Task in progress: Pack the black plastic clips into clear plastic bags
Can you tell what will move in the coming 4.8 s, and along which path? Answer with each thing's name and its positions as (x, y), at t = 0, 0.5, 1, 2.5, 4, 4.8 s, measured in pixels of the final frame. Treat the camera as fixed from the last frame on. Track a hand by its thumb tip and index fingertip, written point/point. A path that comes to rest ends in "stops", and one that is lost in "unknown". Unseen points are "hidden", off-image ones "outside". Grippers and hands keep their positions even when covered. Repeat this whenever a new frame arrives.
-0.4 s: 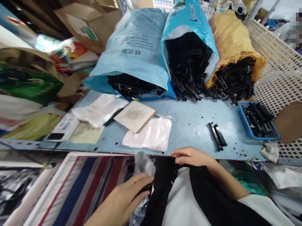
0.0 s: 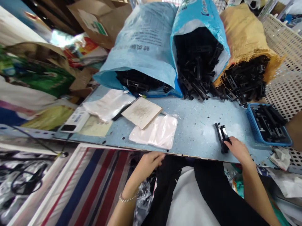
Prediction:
pair of black plastic clips: (223, 137) (196, 127) (175, 122) hidden hidden hidden
pair of black plastic clips: hidden hidden hidden (204, 100) (192, 127) (219, 129)
left hand: (163, 155)/(165, 158) (164, 129)/(162, 132) (149, 132)/(157, 126) (162, 167)/(158, 172) (189, 121)/(188, 119) (196, 111)/(196, 109)
right hand: (226, 141)/(229, 140) (198, 132)/(196, 134) (178, 129)/(177, 130) (205, 106)/(201, 109) (192, 112)/(192, 115) (204, 112)/(201, 111)

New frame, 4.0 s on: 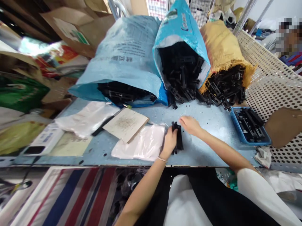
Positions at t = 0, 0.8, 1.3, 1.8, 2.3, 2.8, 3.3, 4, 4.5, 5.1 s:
pair of black plastic clips: (177, 137) (206, 132) stops
pair of black plastic clips: hidden (177, 118) (178, 126) (168, 130) (182, 140) (196, 137) stops
pair of black plastic clips: hidden hidden hidden hidden (186, 91) (184, 109) (178, 134) (169, 136) (182, 144) (185, 143)
pair of black plastic clips: hidden hidden hidden hidden hidden hidden hidden hidden (185, 97) (183, 121)
left hand: (176, 129)/(176, 127) (180, 121)/(181, 117) (183, 130)/(172, 118) (167, 120)/(168, 120) (179, 134)/(176, 127) (171, 115)/(176, 114) (173, 123)/(180, 128) (170, 126)/(169, 127) (180, 132)/(175, 125) (185, 128)/(177, 118)
right hand: (179, 121)/(179, 123) (188, 121)/(186, 120) (184, 117)/(182, 126) (173, 148)/(178, 147) (186, 99)/(188, 96) (186, 117)/(191, 122) (182, 127)/(187, 125) (178, 129)/(181, 131) (185, 103)/(183, 96) (187, 118)/(188, 122)

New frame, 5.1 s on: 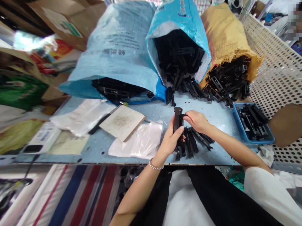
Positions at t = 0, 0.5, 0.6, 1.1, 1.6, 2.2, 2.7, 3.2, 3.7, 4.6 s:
pair of black plastic clips: (178, 122) (168, 139) (174, 143) (180, 142) stops
pair of black plastic clips: hidden hidden (196, 90) (194, 93) (177, 136) (166, 138) (169, 142) (175, 140) (179, 138) (173, 154)
single black plastic clip: hidden hidden hidden hidden (198, 93) (198, 93) (198, 93) (193, 103) (181, 128) (162, 118)
left hand: (182, 127)/(175, 117) (170, 136)/(165, 128) (173, 140)/(168, 131) (173, 134)/(170, 126) (173, 129)/(186, 130) (168, 128)/(173, 126) (168, 135)/(164, 129) (172, 131)/(169, 121) (183, 133)/(182, 129) (169, 157)/(171, 152)
right hand: (184, 117)/(186, 120) (181, 121)/(182, 123) (189, 103)/(190, 100) (196, 97)/(195, 101) (189, 123)/(186, 120) (173, 143)/(178, 144) (188, 114)/(187, 116) (196, 107)/(193, 112) (189, 131)/(187, 125) (177, 160)/(169, 150)

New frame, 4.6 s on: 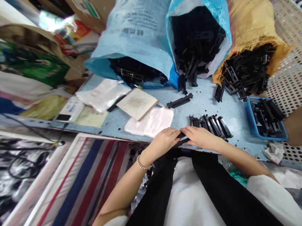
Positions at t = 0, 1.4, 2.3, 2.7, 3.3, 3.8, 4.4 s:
pair of black plastic clips: (195, 122) (195, 122) (195, 122) (188, 131) (174, 112) (174, 110) (169, 108)
pair of black plastic clips: (182, 137) (165, 101) (137, 179) hidden hidden hidden hidden
clear plastic bag: (152, 122) (150, 125) (133, 175) hidden hidden hidden hidden
left hand: (179, 138)/(182, 134) (144, 125)/(151, 123) (142, 175)/(148, 166) (159, 137)/(161, 139) (159, 124)/(158, 122) (160, 122)/(159, 125) (156, 124)/(155, 122)
right hand: (186, 142)/(179, 133) (164, 111)/(167, 112) (183, 143)/(183, 137) (195, 137)/(196, 133) (179, 119)/(179, 119) (178, 116)/(179, 117) (173, 115)/(174, 116)

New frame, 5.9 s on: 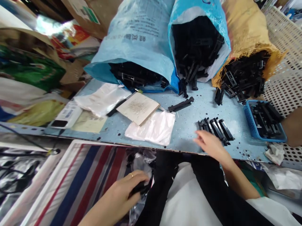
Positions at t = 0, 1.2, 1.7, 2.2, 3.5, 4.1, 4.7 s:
pair of black plastic clips: (216, 131) (216, 131) (216, 131) (216, 131) (213, 132) (194, 124) (182, 118)
pair of black plastic clips: (205, 128) (175, 114) (166, 112) (171, 116) hidden hidden hidden
left hand: (138, 189)/(152, 180) (166, 130)/(161, 132) (164, 129)/(159, 129) (150, 131)/(157, 125) (154, 179)/(155, 180) (164, 127)/(161, 129) (163, 126)/(160, 130)
right hand: (194, 141)/(193, 137) (178, 122)/(178, 123) (171, 119)/(172, 121) (175, 125)/(176, 124) (217, 138)/(218, 132) (194, 131)/(193, 133) (183, 125)/(182, 127)

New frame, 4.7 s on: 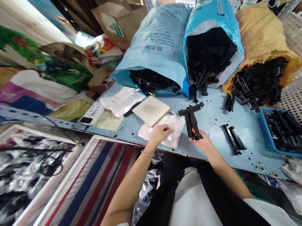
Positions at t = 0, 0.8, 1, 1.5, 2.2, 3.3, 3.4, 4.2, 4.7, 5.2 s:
pair of black plastic clips: (234, 139) (234, 139) (234, 139) (234, 139) (234, 139) (212, 136) (209, 133) (185, 118) (184, 139) (183, 146)
pair of black plastic clips: (192, 124) (195, 124) (193, 123) (184, 114) (182, 140) hidden hidden hidden hidden hidden
left hand: (173, 130)/(169, 133) (174, 130)/(171, 133) (174, 131)/(171, 133) (173, 131)/(168, 133) (166, 139)/(174, 126) (177, 132)/(177, 134) (177, 131)/(174, 134) (159, 134)/(165, 132) (169, 139)/(177, 126) (165, 141)/(172, 127)
right hand: (192, 130)/(191, 132) (193, 127)/(191, 128) (192, 128)/(190, 129) (183, 119)/(183, 121) (183, 143)/(180, 147) (212, 142)/(212, 142) (209, 140)/(206, 138) (189, 124)/(186, 125) (187, 137)/(179, 144) (189, 141)/(180, 149)

